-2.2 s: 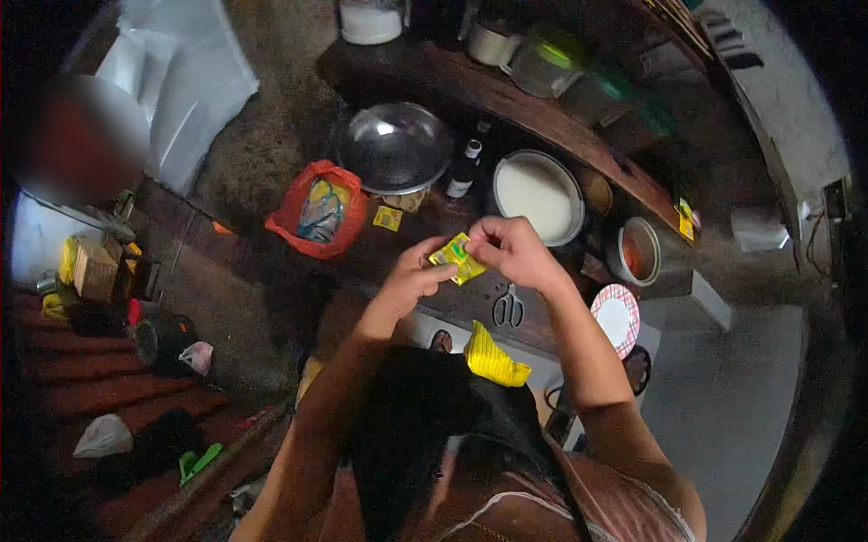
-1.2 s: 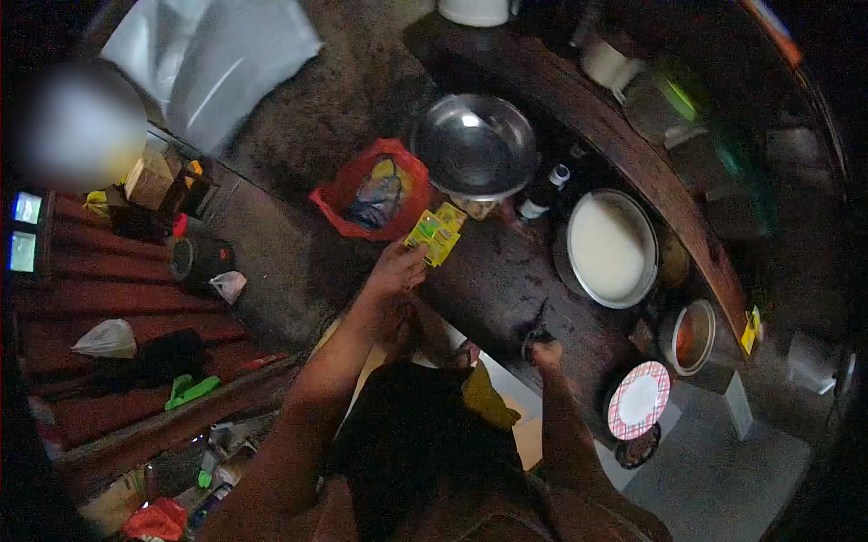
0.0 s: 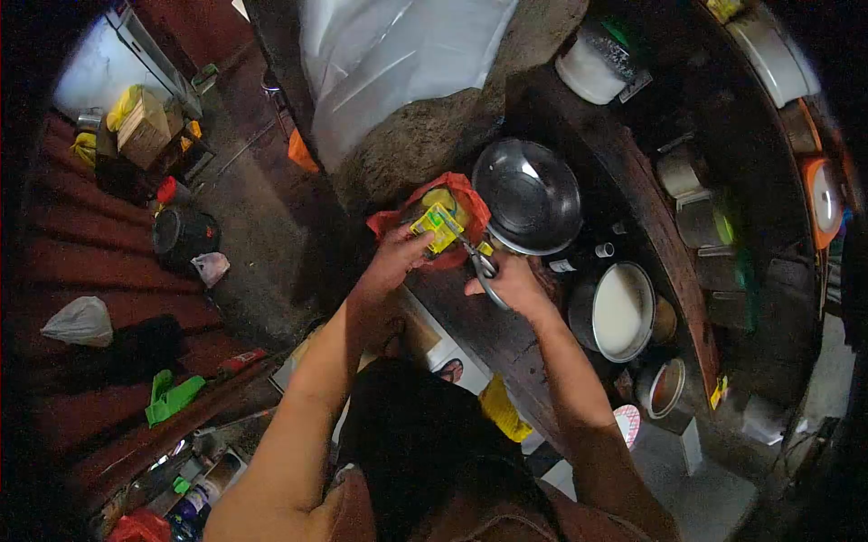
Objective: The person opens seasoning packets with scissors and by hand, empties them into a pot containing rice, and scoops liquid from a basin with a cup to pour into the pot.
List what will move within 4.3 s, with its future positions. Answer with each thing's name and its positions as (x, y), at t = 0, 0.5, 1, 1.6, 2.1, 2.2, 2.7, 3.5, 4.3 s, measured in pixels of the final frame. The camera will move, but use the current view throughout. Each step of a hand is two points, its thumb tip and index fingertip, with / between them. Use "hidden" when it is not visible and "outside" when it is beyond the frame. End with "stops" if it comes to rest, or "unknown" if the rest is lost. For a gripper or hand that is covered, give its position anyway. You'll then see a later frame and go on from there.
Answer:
yellow-green seasoning packet: (437, 228) (431, 233) (424, 242) (508, 336) outside outside outside outside outside
black-handled scissors: (476, 260) (460, 251) (502, 270) (546, 368) (537, 380) stops
left hand: (430, 231)/(437, 223) (426, 235)/(432, 232) (418, 245)/(425, 242) (506, 334)/(513, 330) outside outside outside outside outside
right hand: (466, 287)/(489, 269) (446, 264)/(466, 260) (489, 288)/(502, 289) (542, 376)/(552, 380) outside outside outside outside outside

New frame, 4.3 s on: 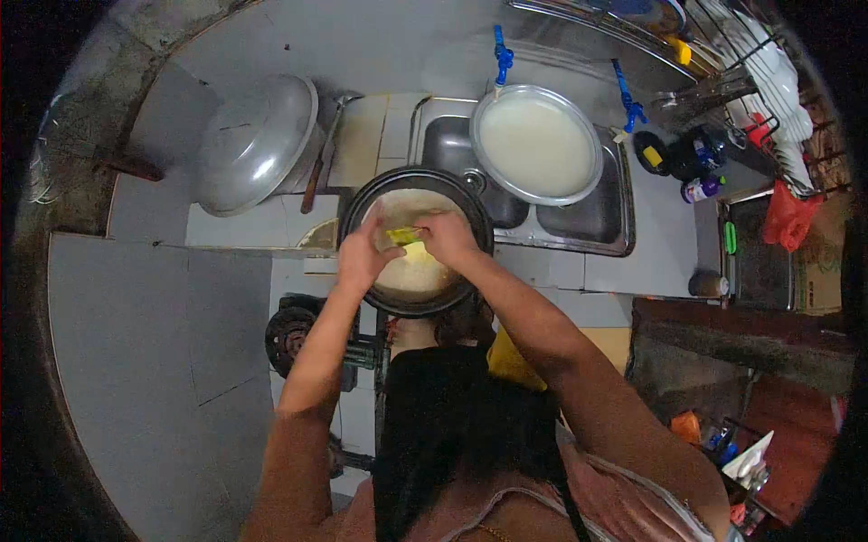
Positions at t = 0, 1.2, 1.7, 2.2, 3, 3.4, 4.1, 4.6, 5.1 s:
yellow-green seasoning packet: (403, 236) (529, 245) (683, 388) (689, 497) hidden hidden hidden hidden hidden
yellow-green seasoning packet: (619, 517) (619, 517) (619, 517) (619, 517) (622, 513) (623, 511) (700, 464) (737, 442) (737, 458)
left hand: (400, 242)/(381, 196) (523, 225)/(539, 218) (692, 389)/(698, 377) (700, 497)/(696, 492) (692, 385)/(678, 378) (642, 410)/(636, 406) (704, 458)/(701, 453) (741, 440)/(738, 439) (767, 415)/(765, 412)
right hand: (419, 232)/(414, 225) (537, 254)/(537, 264) (688, 421)/(678, 419) (686, 498)/(685, 498) (656, 523)/(651, 525) (624, 508)/(620, 511) (701, 473)/(703, 466) (738, 447)/(737, 445) (741, 461)/(739, 462)

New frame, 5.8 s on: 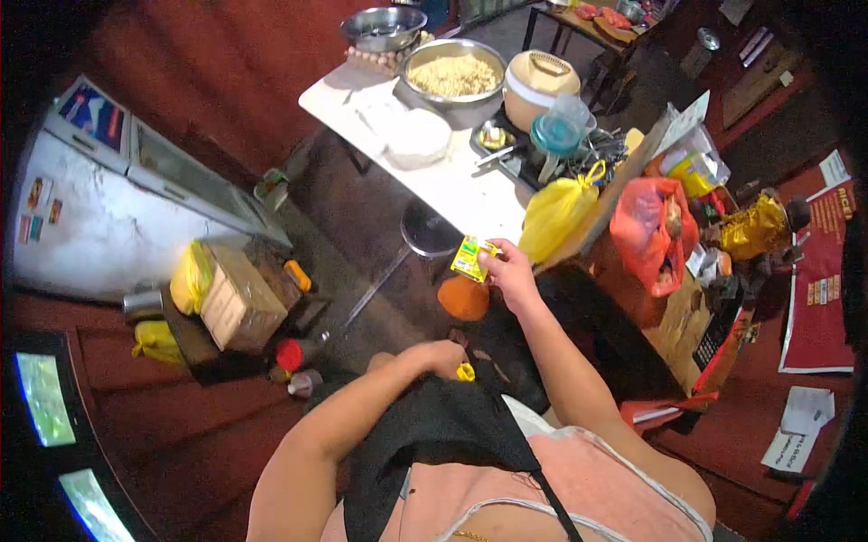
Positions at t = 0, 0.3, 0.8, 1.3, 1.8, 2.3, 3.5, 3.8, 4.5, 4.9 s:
yellow-green seasoning packet: (473, 257) (446, 90) (430, 73) hidden hidden hidden hidden hidden hidden hidden
yellow cloth: (465, 371) (457, 358) (433, 395) (431, 439) (454, 513) (531, 535) outside stops
left hand: (459, 380)/(467, 366) (431, 337)/(437, 328) (419, 360)/(429, 362) (472, 508)/(471, 506) outside outside outside outside outside outside
right hand: (481, 250)/(481, 242) (455, 95)/(467, 96) (486, 363)/(483, 361) (480, 541)/(484, 534) outside outside unknown

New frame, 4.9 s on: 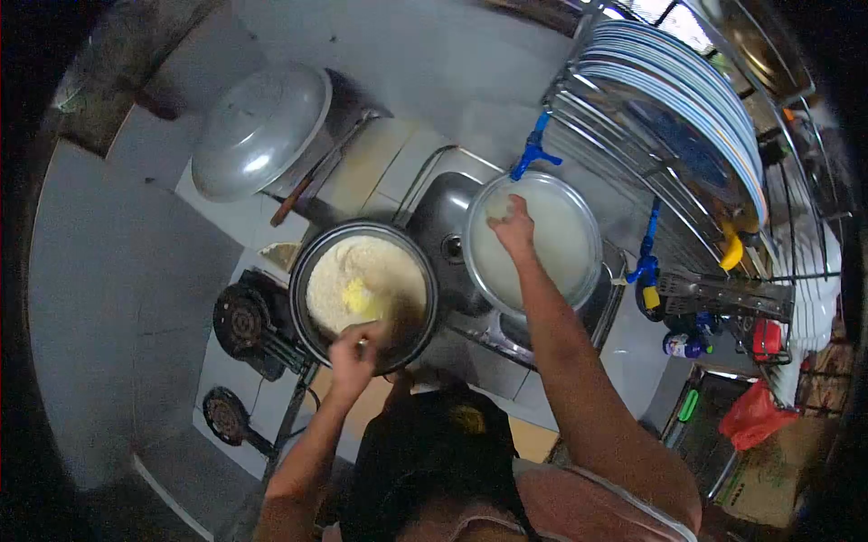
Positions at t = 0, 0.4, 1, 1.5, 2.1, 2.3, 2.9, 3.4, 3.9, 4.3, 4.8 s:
clear plastic cup: (500, 206) (499, 198) (500, 197) (497, 199) (496, 199) (494, 198) (494, 201) (496, 201) (486, 209) (389, 258) (474, 217)
left hand: (372, 333)/(376, 323) (327, 362)/(308, 349) (331, 355)/(322, 348) (339, 354)/(318, 344) (343, 355)/(303, 322) stops
right hand: (487, 215)/(511, 193) (480, 203)/(505, 187) (486, 207)/(512, 189) (483, 207)/(511, 190) (481, 207)/(510, 189) (481, 207)/(510, 189) (481, 207)/(510, 188) (482, 208)/(509, 191) (474, 218)/(500, 197) (402, 264)/(390, 235) (460, 226)/(483, 202)

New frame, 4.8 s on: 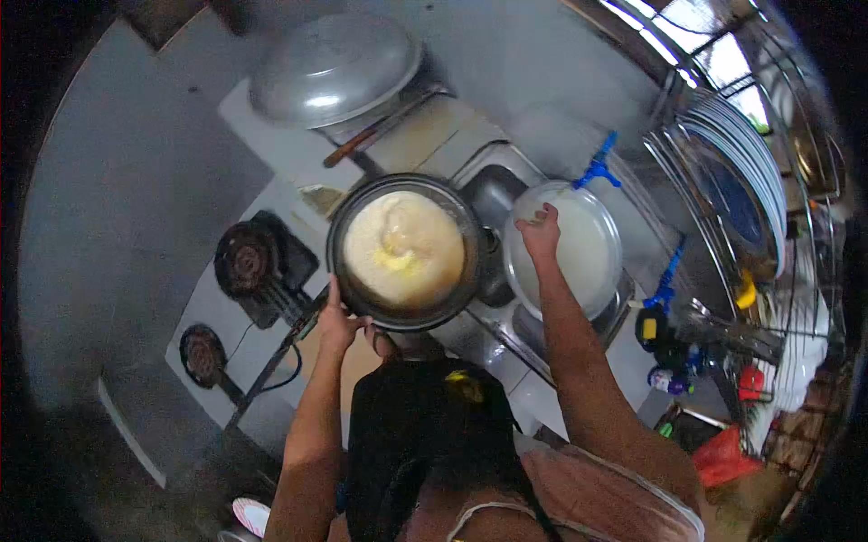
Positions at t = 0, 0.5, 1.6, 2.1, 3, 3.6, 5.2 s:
clear plastic cup: (529, 211) (547, 202) (546, 200) (547, 200) (550, 199) (547, 205) hidden
right hand: (513, 216)/(538, 201) (532, 206)/(559, 195) stops

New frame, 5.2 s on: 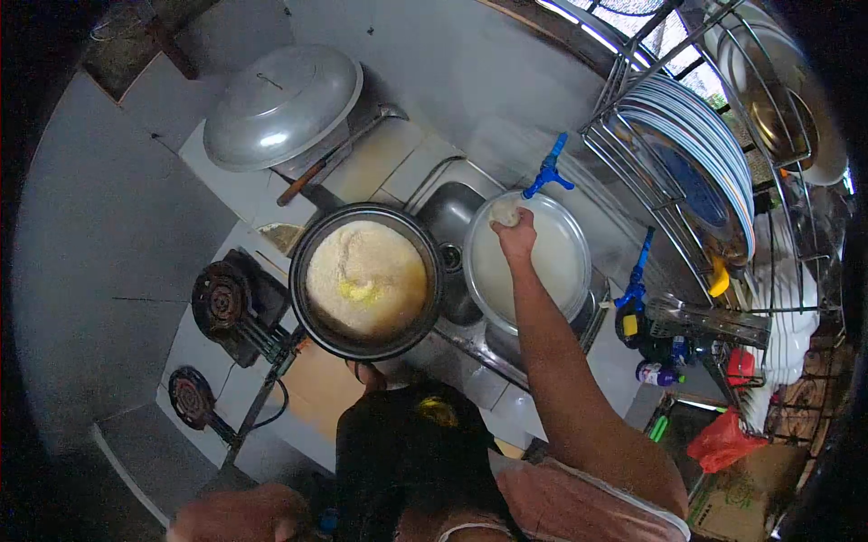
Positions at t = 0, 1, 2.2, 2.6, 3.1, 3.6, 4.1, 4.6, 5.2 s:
clear plastic cup: hidden (393, 251) (498, 217) stops

